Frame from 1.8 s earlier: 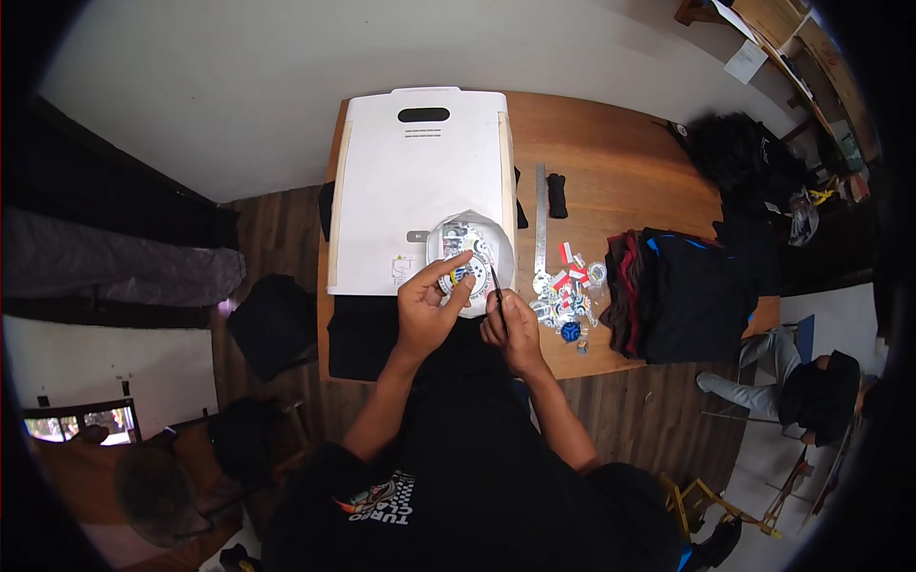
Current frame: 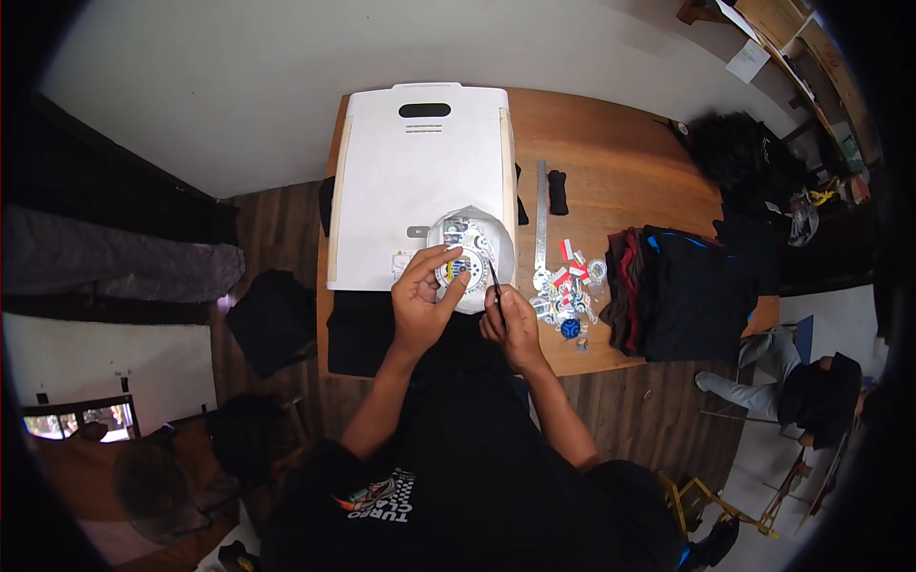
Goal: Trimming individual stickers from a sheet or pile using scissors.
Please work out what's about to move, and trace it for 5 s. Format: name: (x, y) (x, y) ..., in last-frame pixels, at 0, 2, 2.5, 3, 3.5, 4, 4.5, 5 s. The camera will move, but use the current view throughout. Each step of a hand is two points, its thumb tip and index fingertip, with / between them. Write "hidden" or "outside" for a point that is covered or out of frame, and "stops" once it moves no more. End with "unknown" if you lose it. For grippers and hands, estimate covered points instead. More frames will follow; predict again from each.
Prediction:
black scissors: hidden hidden (499, 289) (499, 290) (500, 291) (500, 291) (505, 285) (512, 270)

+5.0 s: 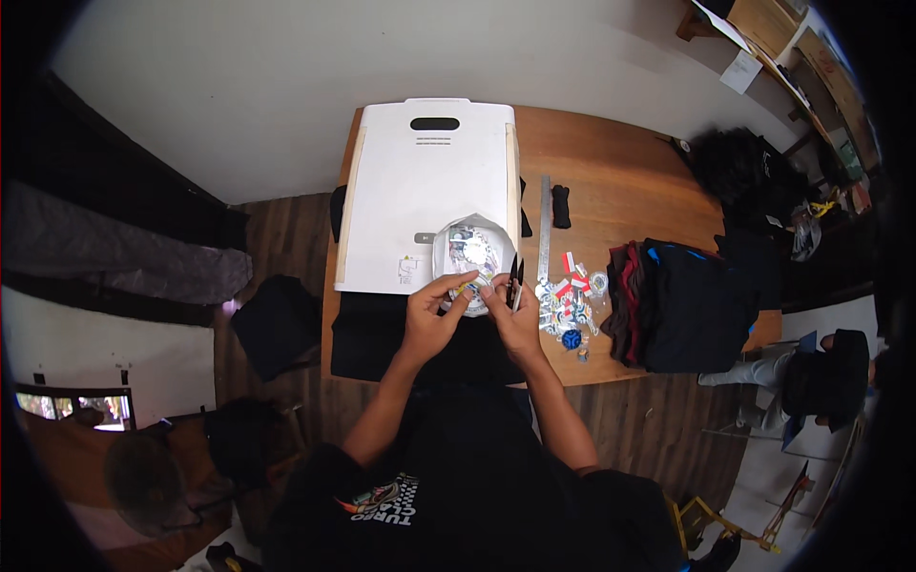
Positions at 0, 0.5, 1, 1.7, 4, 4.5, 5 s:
black scissors: (515, 283) (513, 292) (501, 298) stops
right hand: (477, 287)/(482, 284) (508, 285)/(492, 290) (505, 299)/(485, 314) stops

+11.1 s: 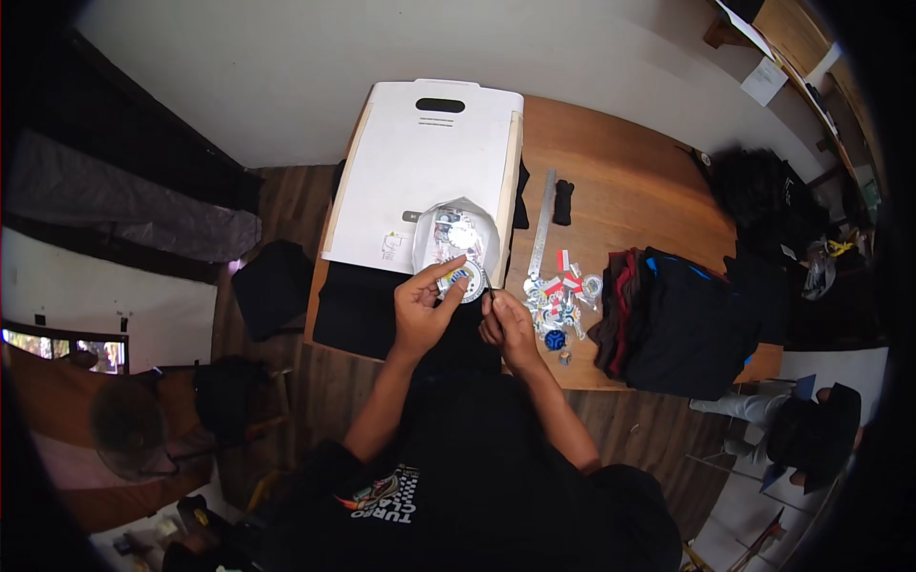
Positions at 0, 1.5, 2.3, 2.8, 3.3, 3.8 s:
black scissors: (491, 292) (514, 283) (511, 288) (510, 288) (507, 290) (489, 290)
right hand: (493, 295)/(479, 310) (477, 285)/(481, 290) (475, 289)/(479, 294) (472, 286)/(477, 283) (496, 282)/(483, 279) (494, 290)/(471, 299)

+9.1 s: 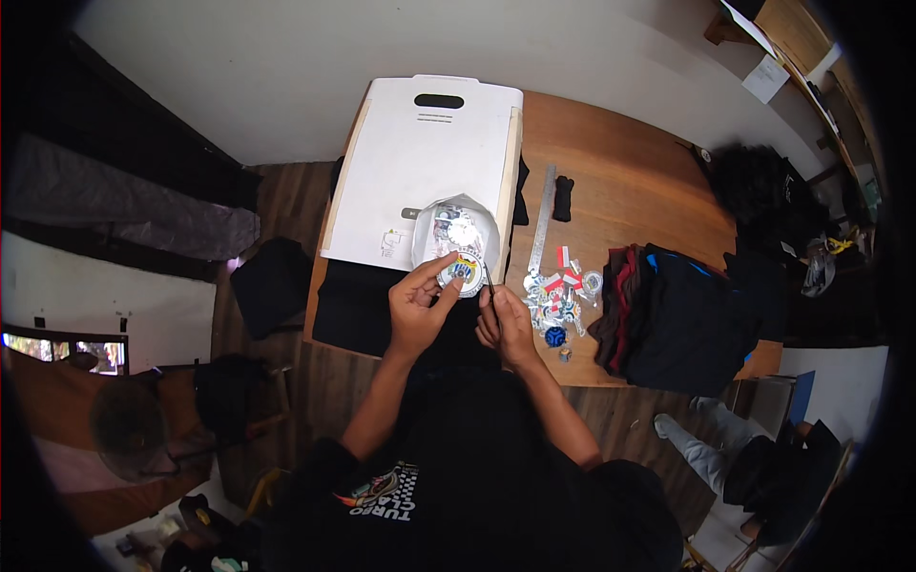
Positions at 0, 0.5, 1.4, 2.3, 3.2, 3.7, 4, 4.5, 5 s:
round white logo sticker: (461, 272) (459, 272) hidden hidden (461, 275) (461, 276) (462, 275) (447, 256) (466, 289)

